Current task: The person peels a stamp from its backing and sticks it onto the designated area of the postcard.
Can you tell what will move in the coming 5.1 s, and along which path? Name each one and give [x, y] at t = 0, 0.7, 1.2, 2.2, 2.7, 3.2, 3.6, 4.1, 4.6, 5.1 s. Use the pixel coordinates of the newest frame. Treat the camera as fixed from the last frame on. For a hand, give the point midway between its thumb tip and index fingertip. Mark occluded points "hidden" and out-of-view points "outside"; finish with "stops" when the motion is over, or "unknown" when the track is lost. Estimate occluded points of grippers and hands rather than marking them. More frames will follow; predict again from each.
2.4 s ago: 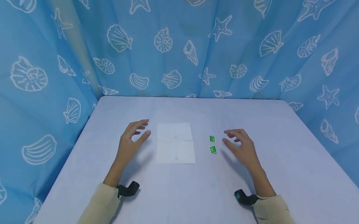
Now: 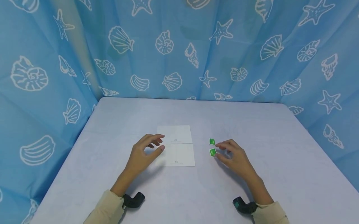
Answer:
green postage stamp: [213, 152] [213, 153] [213, 152] [211, 149] [207, 150] [205, 150] [204, 149] [201, 150] [198, 151] [195, 153]
left hand: [167, 141] [170, 143] [170, 144] [172, 145] [173, 145] [175, 146] [177, 147] [179, 148] [181, 150] [182, 151]
right hand: [217, 150] [216, 151] [216, 152] [214, 149] [210, 149] [209, 149] [208, 149] [205, 150] [202, 151] [198, 153]

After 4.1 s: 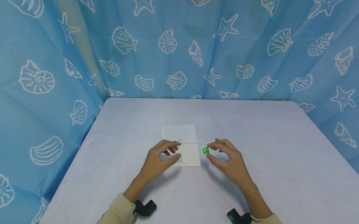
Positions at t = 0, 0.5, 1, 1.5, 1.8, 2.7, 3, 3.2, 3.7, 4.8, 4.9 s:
green postage stamp: [205, 151] [202, 152] [199, 154] [197, 154] [196, 155] [192, 156] [191, 156] stops
left hand: [183, 148] [185, 150] [186, 151] [187, 152] [188, 152] [189, 154] [188, 154] stops
right hand: [209, 150] [206, 152] [203, 153] [201, 154] [200, 154] [197, 156] stops

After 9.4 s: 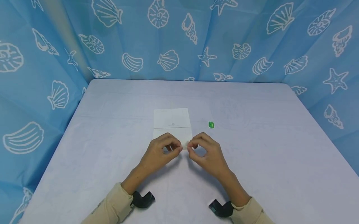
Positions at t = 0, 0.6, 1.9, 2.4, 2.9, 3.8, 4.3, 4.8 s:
small white stamp backing: hidden [188, 145] [191, 144] [191, 144] [195, 142] [201, 140] [204, 139] [205, 140]

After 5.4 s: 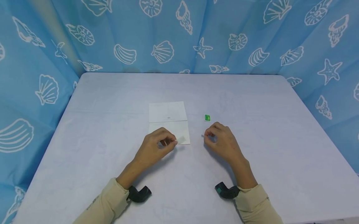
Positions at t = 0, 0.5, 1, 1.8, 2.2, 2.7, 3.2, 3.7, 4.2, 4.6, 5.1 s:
green postage stamp: [181, 140] [181, 140] [181, 139] [180, 138] [185, 135] [181, 138] [180, 137] [186, 133] [184, 133] [185, 127] [190, 117]
left hand: [179, 141] [179, 141] [179, 140] [179, 138] [180, 137] [179, 138] [179, 139] [166, 127] [153, 116] [153, 113] [155, 117]
right hand: [208, 136] [207, 137] [201, 134] [188, 138] [191, 136] [188, 139] [188, 137] [191, 135] [190, 134] [191, 128] [196, 118]

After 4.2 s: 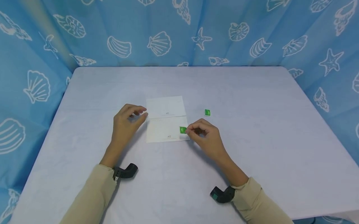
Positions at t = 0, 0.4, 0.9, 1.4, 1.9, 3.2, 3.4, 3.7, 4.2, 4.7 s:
green postage stamp: [183, 130] [184, 124] [189, 113] [184, 108] [181, 103] [177, 101] stops
right hand: [190, 131] [190, 125] [195, 114] [190, 109] [187, 104] [183, 102] [183, 102] [184, 100] [180, 104] [181, 102]

